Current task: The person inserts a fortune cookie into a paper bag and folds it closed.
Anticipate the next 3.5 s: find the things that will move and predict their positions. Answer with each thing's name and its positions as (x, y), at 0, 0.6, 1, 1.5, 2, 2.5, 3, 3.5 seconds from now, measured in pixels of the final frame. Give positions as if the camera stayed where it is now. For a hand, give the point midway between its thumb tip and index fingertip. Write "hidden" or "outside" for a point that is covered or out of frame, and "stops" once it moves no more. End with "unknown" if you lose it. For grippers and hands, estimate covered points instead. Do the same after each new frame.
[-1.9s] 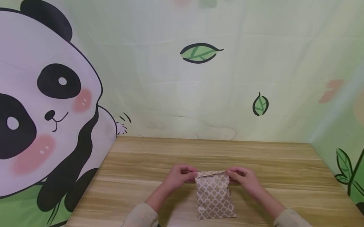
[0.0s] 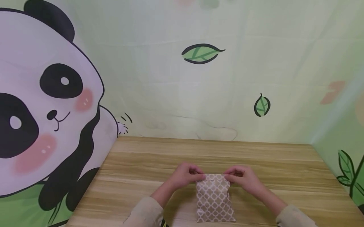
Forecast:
right hand: (219, 171) (213, 174) (212, 174) (210, 174) (212, 174) (215, 176) (217, 179) (217, 180)

